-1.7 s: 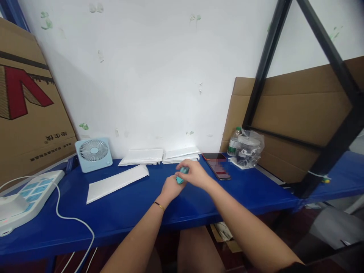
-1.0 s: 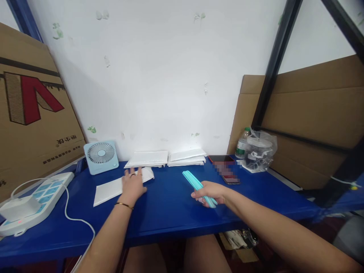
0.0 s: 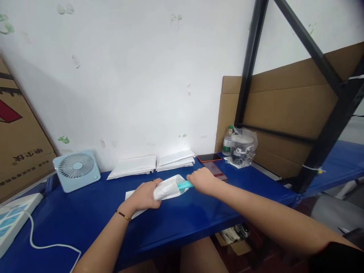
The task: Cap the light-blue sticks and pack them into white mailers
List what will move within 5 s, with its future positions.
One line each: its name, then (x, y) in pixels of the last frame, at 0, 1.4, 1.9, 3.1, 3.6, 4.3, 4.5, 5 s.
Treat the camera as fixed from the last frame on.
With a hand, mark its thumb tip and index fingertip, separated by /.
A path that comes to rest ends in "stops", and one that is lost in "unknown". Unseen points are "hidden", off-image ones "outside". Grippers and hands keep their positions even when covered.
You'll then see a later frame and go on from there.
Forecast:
white padded mailer: (156, 194) (161, 182) (175, 209) (178, 200) (168, 183) (139, 162) stops
white padded mailer: (175, 158) (175, 158) (175, 158) (175, 158) (175, 158) (175, 158) (175, 158) (164, 144)
left hand: (159, 202)/(164, 190) (156, 161)/(166, 156) (165, 234)/(169, 228) (178, 226)/(180, 223) (159, 200)/(156, 189) (147, 172)/(143, 162) (142, 167)/(142, 159) (147, 162)/(139, 152)
right hand: (195, 182)/(192, 181) (170, 158)/(166, 156) (189, 230)/(187, 230) (196, 221)/(189, 220) (178, 188)/(176, 190) (163, 150)/(165, 149) (186, 147)/(191, 147) (187, 142)/(187, 138)

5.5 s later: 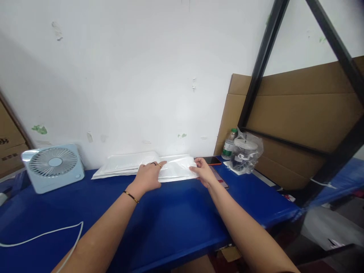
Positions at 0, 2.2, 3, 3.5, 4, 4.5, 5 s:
white padded mailer: (175, 169) (95, 205) (83, 208) stops
left hand: (158, 183)/(166, 161) (79, 225)/(95, 184) (156, 184)/(157, 175) (158, 181)/(158, 184) (159, 187)/(157, 187) (161, 184)/(159, 184) (158, 185)/(157, 187)
right hand: (190, 167)/(195, 162) (168, 206)/(163, 190) (171, 183)/(168, 182) (178, 177)/(177, 179) (172, 185)/(173, 183) (183, 187)/(184, 185) (175, 182)/(176, 182)

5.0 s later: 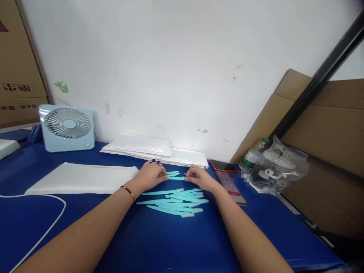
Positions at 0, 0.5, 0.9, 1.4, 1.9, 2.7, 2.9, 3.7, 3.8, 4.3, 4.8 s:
light-blue plastic stick: hidden hidden hidden hidden hidden (162, 200) (162, 200) (162, 200) (162, 200) (161, 200) (174, 184)
left hand: (167, 177)/(165, 178) (165, 190)/(161, 186) (161, 178)/(160, 179) (171, 185)/(169, 185) (169, 179)/(166, 181) (174, 188)/(170, 187) (169, 187)/(167, 187) (170, 184)/(168, 186) (166, 179)/(165, 182) (163, 200)/(160, 197) (169, 186)/(166, 184)
right hand: (186, 179)/(187, 179) (184, 185)/(185, 184) (188, 181)/(191, 180) (189, 188)/(190, 186) (199, 194)/(199, 191) (199, 200)/(199, 196) (191, 192)/(192, 191) (195, 190)/(195, 190) (194, 183)/(193, 184) (183, 197)/(184, 194) (192, 186)/(192, 185)

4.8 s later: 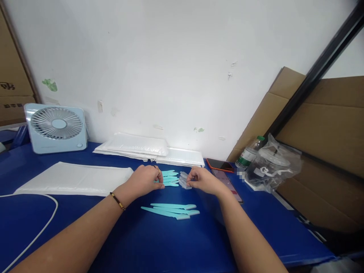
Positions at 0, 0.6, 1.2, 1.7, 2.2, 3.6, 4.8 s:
light-blue plastic stick: (166, 213) (166, 213) (166, 213) (166, 213) (167, 193) (161, 189) hidden
light-blue plastic stick: hidden hidden hidden hidden hidden (166, 169) (167, 198)
light-blue plastic stick: (176, 211) (176, 211) (174, 207) (166, 184) hidden hidden hidden
light-blue plastic stick: (173, 206) (172, 188) hidden hidden hidden hidden hidden
small clear plastic cap: hidden hidden hidden hidden hidden (188, 166) (184, 197)
left hand: (164, 186)/(161, 184) (159, 192)/(156, 189) (166, 205)/(163, 203) (161, 194)/(160, 186) (164, 195)/(162, 196) (163, 174)/(157, 171) (157, 183)/(157, 186)
right hand: (188, 186)/(188, 185) (188, 188)/(188, 188) (191, 203)/(189, 203) (188, 183)/(190, 181) (185, 196)/(180, 188) (193, 167)/(191, 167) (197, 176)/(194, 175)

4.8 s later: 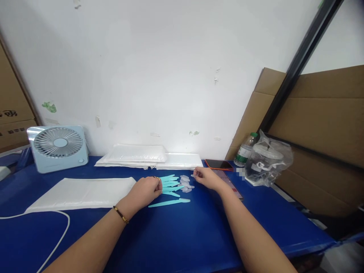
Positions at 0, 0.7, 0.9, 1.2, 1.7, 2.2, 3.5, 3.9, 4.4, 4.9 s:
light-blue plastic stick: hidden (165, 178) (167, 174) (169, 175) (174, 174) (174, 177) (173, 202) stops
small clear plastic cap: hidden (184, 179) (191, 169) (189, 169) (190, 168) (187, 171) (188, 204) stops
left hand: (159, 190)/(159, 193) (160, 183)/(158, 186) (160, 179)/(159, 181) (164, 178)/(161, 180) (168, 179)/(170, 184) (167, 179)/(170, 189) (159, 191)/(160, 195) (162, 194)/(163, 194) (167, 196)/(163, 197) (167, 199)/(163, 199)
right hand: (197, 178)/(194, 178) (189, 178)/(186, 177) (195, 169)/(190, 167) (192, 171)/(191, 169) (195, 165)/(193, 168) (192, 171)/(189, 168) (189, 194)/(188, 192) (191, 198)/(190, 197) (183, 196)/(183, 196) (194, 187)/(191, 186)

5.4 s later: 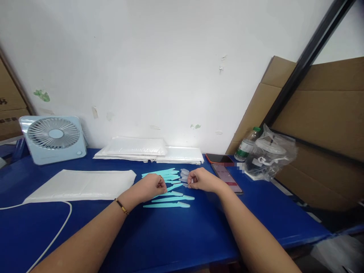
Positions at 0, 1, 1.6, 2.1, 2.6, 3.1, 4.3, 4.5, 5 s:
left hand: (166, 190)/(164, 194) (168, 185)/(169, 185) (166, 184)/(165, 186) (169, 190)/(171, 188) (165, 184)/(166, 181) (163, 181)/(163, 186) (161, 170)/(159, 174) (161, 171)/(159, 175) (161, 168)/(159, 173)
right hand: (190, 188)/(190, 186) (186, 183)/(184, 182) (189, 182)/(187, 183) (186, 183)/(185, 184) (198, 175)/(194, 174) (189, 182)/(188, 181) (188, 175)/(186, 175) (188, 170)/(187, 170) (187, 167)/(188, 169)

